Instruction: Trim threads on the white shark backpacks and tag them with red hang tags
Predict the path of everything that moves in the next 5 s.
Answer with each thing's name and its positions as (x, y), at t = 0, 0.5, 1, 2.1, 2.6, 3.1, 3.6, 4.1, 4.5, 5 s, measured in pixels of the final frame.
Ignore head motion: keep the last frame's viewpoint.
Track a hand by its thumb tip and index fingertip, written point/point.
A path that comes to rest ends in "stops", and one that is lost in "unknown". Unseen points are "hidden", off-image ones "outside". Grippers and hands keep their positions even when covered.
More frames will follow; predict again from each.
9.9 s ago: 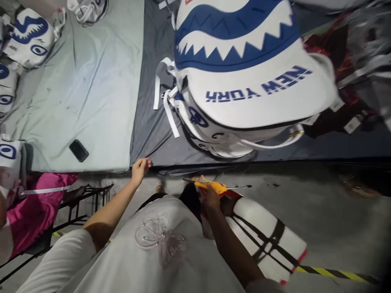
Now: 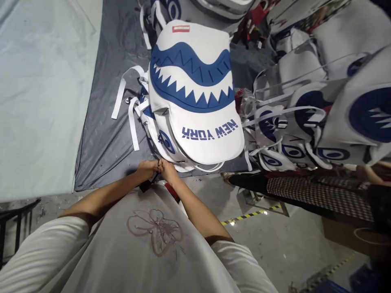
red hang tag with barcode label: (148, 181) (151, 180) (159, 180) (157, 181) (156, 181) (161, 182) stops
shiny red hang tag: hidden hidden (227, 114) (227, 114) (227, 114) (227, 114) (234, 115) (289, 192) (189, 183) (178, 167)
left hand: (157, 170)/(157, 171) (157, 167)/(157, 168) (162, 171)/(161, 173) (162, 174)/(159, 176) (158, 175)/(156, 175) (161, 172)/(152, 169) (159, 177)/(152, 175) (196, 186)/(199, 184) (180, 183)/(182, 185) (165, 165)/(168, 166)

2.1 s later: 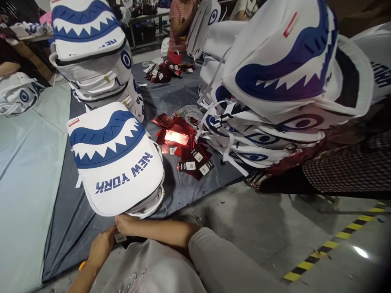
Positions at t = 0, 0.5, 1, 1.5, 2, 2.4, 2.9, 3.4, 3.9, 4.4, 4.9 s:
red hang tag with barcode label: (120, 238) (121, 238) (129, 237) stops
shiny red hang tag: (176, 138) (176, 138) (176, 138) (175, 139) (163, 224) (103, 239) (120, 217) (116, 220) (105, 224) (110, 222) (113, 222)
left hand: (115, 230)/(118, 232) (112, 231)/(116, 231) (110, 228)/(108, 226) (104, 236)/(105, 234) (101, 244)/(109, 239) (88, 245)/(98, 244) (104, 221)/(112, 219) (96, 228)/(107, 220) (96, 227)/(102, 226) (102, 224)/(106, 226) (107, 224)/(112, 225)

